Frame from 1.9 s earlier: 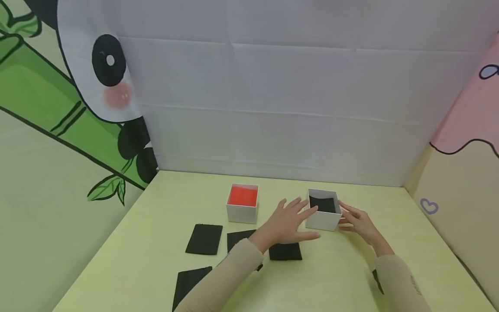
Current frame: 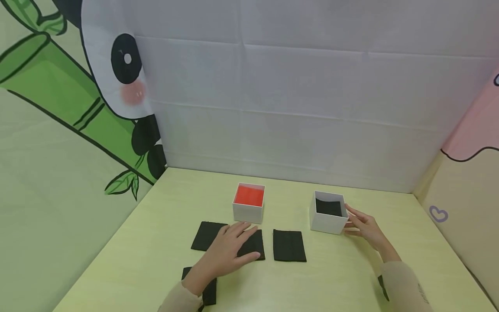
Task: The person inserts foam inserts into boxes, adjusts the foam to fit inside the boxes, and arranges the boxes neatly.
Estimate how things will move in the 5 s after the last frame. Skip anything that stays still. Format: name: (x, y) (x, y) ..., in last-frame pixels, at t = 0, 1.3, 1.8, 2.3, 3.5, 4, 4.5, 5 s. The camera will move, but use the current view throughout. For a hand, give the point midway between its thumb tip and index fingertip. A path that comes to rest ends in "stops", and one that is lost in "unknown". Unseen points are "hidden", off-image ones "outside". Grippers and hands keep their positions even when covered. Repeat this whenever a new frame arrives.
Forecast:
black foam square: (207, 289) (207, 289) (207, 289) (209, 282) (212, 280) (221, 274) (231, 266) (235, 260)
left hand: (252, 240) (216, 258) (214, 269) (211, 278) (209, 269) (212, 266) (222, 261) (226, 254)

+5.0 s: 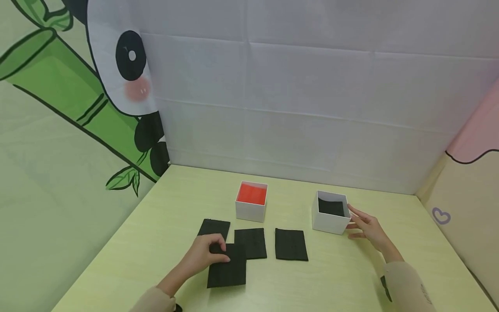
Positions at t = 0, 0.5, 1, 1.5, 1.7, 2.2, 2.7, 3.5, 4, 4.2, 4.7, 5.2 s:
black foam square: (228, 265) (240, 258) (248, 254) (258, 248) (261, 244) (271, 235) (282, 229) (293, 218) (302, 212) (303, 206) (313, 203) (321, 197)
left hand: (222, 255) (234, 250) (240, 239) (249, 236) (252, 233) (261, 225) (271, 220) (281, 210) (290, 205) (290, 202) (299, 196) (306, 189)

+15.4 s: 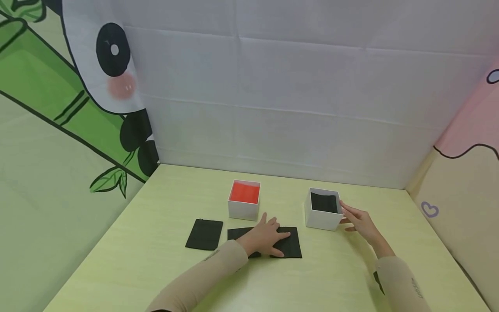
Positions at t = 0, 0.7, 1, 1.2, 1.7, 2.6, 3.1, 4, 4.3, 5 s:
black foam square: (287, 243) (287, 244) (290, 244) (291, 243) (295, 243) (302, 224) (306, 216) (312, 205) (315, 203) (320, 197)
left hand: (280, 245) (279, 234) (278, 233) (279, 232) (284, 228) (287, 210) (289, 202) (294, 194) (297, 191) (304, 188)

